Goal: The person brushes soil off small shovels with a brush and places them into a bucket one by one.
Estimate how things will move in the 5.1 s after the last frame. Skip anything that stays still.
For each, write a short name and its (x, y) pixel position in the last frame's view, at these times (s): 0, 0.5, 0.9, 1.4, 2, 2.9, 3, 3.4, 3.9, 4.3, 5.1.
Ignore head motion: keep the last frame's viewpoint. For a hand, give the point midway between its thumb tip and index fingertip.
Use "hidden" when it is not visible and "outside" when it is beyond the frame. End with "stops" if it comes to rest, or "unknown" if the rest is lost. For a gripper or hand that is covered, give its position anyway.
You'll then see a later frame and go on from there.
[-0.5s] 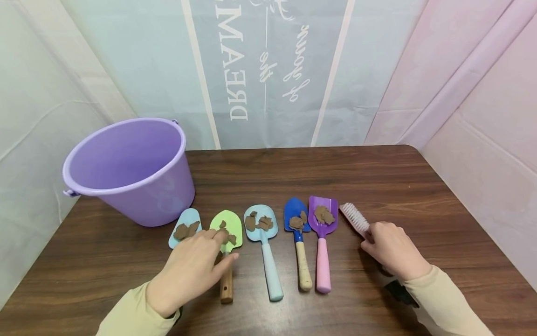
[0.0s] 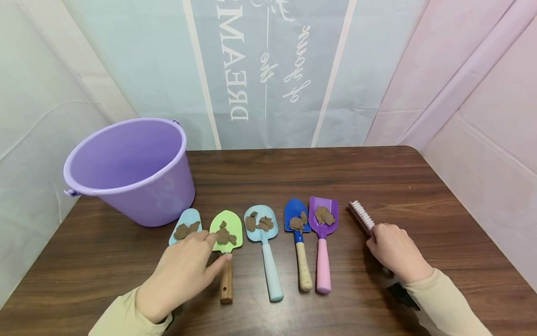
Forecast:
light blue pointed shovel: (182, 237) (182, 237) (182, 237) (182, 237) (182, 237) (184, 241) (185, 240) (189, 235) (193, 232) (203, 229) (236, 227)
pink scrub brush: (369, 230) (371, 227) (369, 222) (368, 214) (370, 215) (367, 215) (368, 215) (367, 214) (365, 212) (359, 211) (348, 216)
left hand: (225, 252) (211, 256) (199, 247) (184, 261) (184, 275) (174, 270) (174, 270) (178, 266) (180, 263) (190, 260) (223, 257)
right hand: (384, 246) (385, 243) (383, 237) (381, 226) (382, 226) (380, 229) (380, 228) (378, 227) (377, 226) (372, 225) (361, 229)

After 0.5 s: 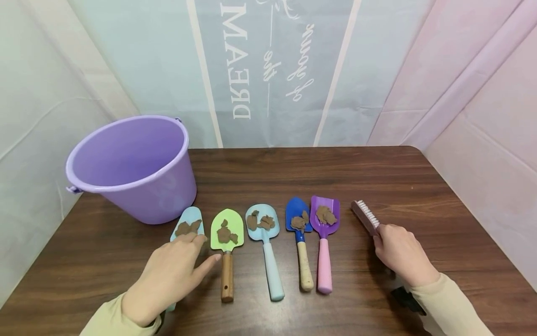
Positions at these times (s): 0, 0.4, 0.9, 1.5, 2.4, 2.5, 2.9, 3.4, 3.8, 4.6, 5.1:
light blue pointed shovel: (185, 232) (185, 232) (185, 232) (185, 232) (186, 240) (187, 240) (191, 234) (195, 231) (206, 228) (240, 227) (250, 230)
pink scrub brush: (373, 228) (372, 223) (370, 215) (373, 216) (370, 216) (370, 216) (370, 215) (368, 213) (362, 212) (350, 217) (338, 218)
left hand: (212, 255) (200, 245) (185, 259) (185, 273) (175, 268) (176, 268) (179, 264) (182, 262) (192, 259) (224, 256) (239, 257)
right hand: (387, 244) (385, 238) (384, 227) (384, 227) (382, 229) (382, 229) (380, 227) (379, 227) (374, 226) (363, 230) (352, 233)

